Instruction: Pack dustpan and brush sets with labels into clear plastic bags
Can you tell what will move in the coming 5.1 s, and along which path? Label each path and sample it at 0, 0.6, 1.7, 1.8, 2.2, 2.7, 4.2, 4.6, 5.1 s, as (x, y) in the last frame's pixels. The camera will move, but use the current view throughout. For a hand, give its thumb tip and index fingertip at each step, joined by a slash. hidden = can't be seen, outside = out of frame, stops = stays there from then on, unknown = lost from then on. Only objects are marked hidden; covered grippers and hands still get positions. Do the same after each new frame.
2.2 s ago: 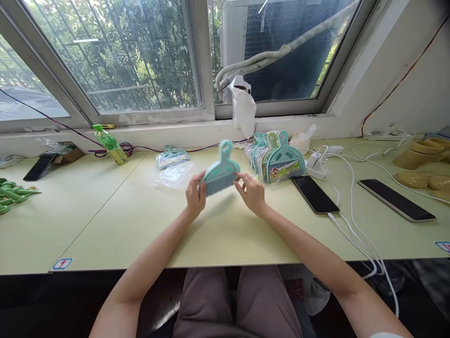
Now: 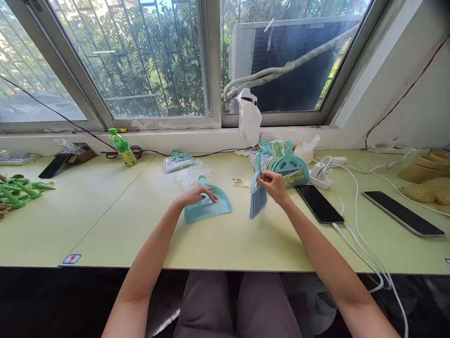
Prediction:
teal dustpan: (208, 205) (204, 217) (216, 211) (217, 212) (217, 209) (229, 216) (246, 219) (247, 217) (244, 203)
teal hand brush: (257, 192) (254, 207) (253, 212) (253, 213) (256, 202) (248, 208) (244, 217) (246, 216) (242, 204)
left hand: (207, 198)/(215, 202) (212, 198)/(208, 195) (211, 191)/(208, 196) (211, 191)/(207, 196) (207, 191)/(204, 198) (221, 196)/(217, 206) (220, 197)/(226, 195) (220, 198)/(227, 198) (237, 204)/(240, 200)
right hand: (257, 178)/(262, 183) (246, 195)/(251, 197) (243, 200)/(247, 199) (243, 203)/(247, 200) (250, 191)/(253, 190) (241, 195)/(245, 195) (234, 203)/(238, 202) (235, 205)/(238, 202) (238, 189)/(240, 188)

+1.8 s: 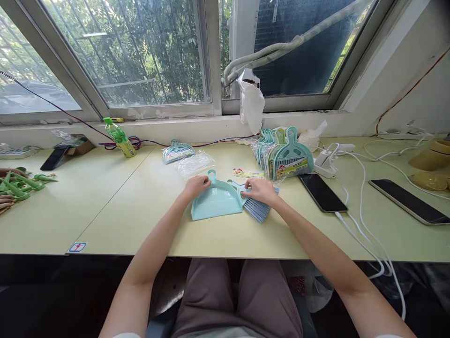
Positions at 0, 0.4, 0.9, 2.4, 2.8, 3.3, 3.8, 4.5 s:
teal dustpan: (217, 202) (217, 200) (229, 207) (245, 209) (247, 207) (243, 193) (209, 167) (212, 169)
teal hand brush: (253, 203) (256, 192) (248, 198) (244, 207) (245, 206) (241, 194) (207, 167) (211, 168)
colorful paper label: (247, 174) (247, 174) (247, 174) (247, 174) (247, 174) (246, 173) (245, 172) (236, 191)
left hand: (210, 181)/(207, 187) (206, 181)/(204, 188) (221, 187)/(217, 196) (219, 187)/(226, 186) (220, 188)/(227, 188) (236, 194)/(239, 190) (209, 173)/(206, 170) (209, 173)/(207, 170)
right hand: (243, 193)/(247, 190) (250, 181)/(253, 180) (241, 186)/(245, 185) (233, 194)/(238, 192) (235, 195)/(238, 193) (238, 180)/(240, 178) (244, 184)/(243, 173) (240, 187)/(235, 185)

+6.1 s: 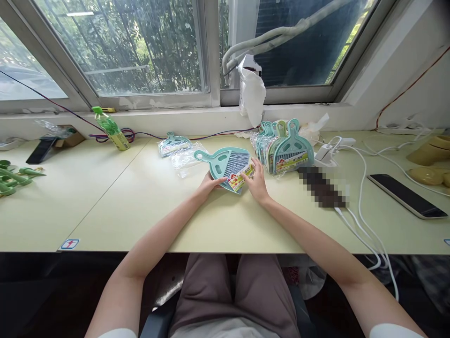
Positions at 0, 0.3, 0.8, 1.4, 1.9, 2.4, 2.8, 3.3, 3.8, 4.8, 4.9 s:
clear plastic bag: (187, 161) (187, 161) (187, 161) (187, 161) (187, 161) (189, 155) (200, 152) (203, 151) (207, 137) (222, 152) (221, 152)
left hand: (228, 179)/(225, 168) (230, 181)/(228, 167) (232, 185)/(230, 169) (227, 180)/(223, 169) (227, 179)/(223, 169) (185, 164)/(184, 157) (190, 162)/(191, 163) (195, 161)/(195, 162) (205, 164)/(201, 158) (217, 172)/(232, 170) (213, 166)/(227, 164)

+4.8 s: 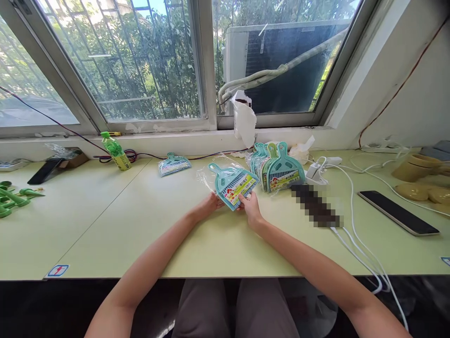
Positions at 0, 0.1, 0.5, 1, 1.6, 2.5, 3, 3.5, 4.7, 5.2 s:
teal dustpan: (234, 186) (234, 185) (237, 181) (233, 181) (230, 181) (237, 185) (232, 183) (232, 183) (225, 189) (211, 212)
teal hand brush: (231, 182) (232, 181) (234, 178) (230, 178) (228, 178) (234, 181) (230, 179) (229, 179) (223, 185) (208, 209)
colorful paper label: (240, 190) (240, 189) (242, 188) (239, 187) (236, 188) (239, 191) (236, 191) (235, 190) (230, 195) (220, 214)
clear plastic bag: (214, 177) (214, 176) (219, 177) (219, 175) (220, 174) (225, 179) (221, 178) (219, 179) (202, 187) (197, 205)
left hand: (214, 191)/(229, 189) (210, 186)/(224, 183) (231, 196)/(236, 193) (227, 194)/(228, 188) (231, 197)/(229, 194) (232, 199)/(231, 196) (226, 194)/(226, 190) (227, 194)/(227, 189) (181, 177)/(199, 169) unknown
right hand: (237, 193)/(244, 190) (237, 193)/(245, 188) (239, 190)/(251, 182) (237, 191)/(250, 182) (233, 192)/(245, 182) (250, 178)/(261, 172) (247, 184)/(259, 174) (244, 185)/(261, 171) (239, 187)/(250, 173) (227, 200)/(234, 181)

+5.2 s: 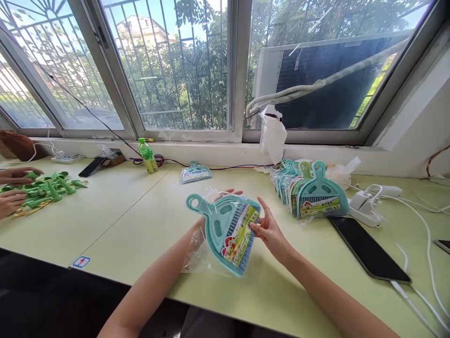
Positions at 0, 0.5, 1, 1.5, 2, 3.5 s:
teal dustpan: (231, 231) (231, 234) (233, 233) (237, 227) (260, 198) (258, 200)
teal hand brush: (228, 226) (228, 229) (230, 227) (233, 222) (257, 192) (254, 194)
colorful paper label: (240, 235) (242, 236) (243, 237) (248, 230) (264, 207) (262, 207)
clear plastic bag: (217, 222) (210, 247) (212, 241) (216, 238) (248, 195) (246, 187)
right hand: (251, 221)/(259, 199) (251, 223)/(259, 200) (251, 224)/(259, 198) (257, 218)/(264, 192) (274, 207)/(289, 192) (274, 205)/(289, 192)

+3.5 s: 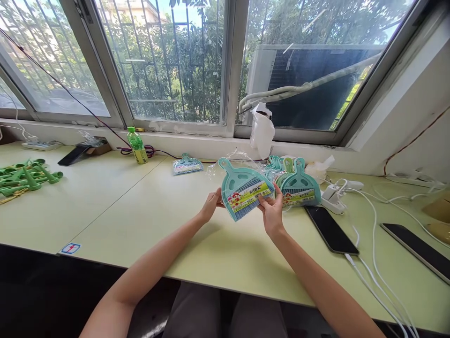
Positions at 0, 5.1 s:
teal hand brush: (243, 185) (238, 194)
clear plastic bag: (236, 178) (237, 190)

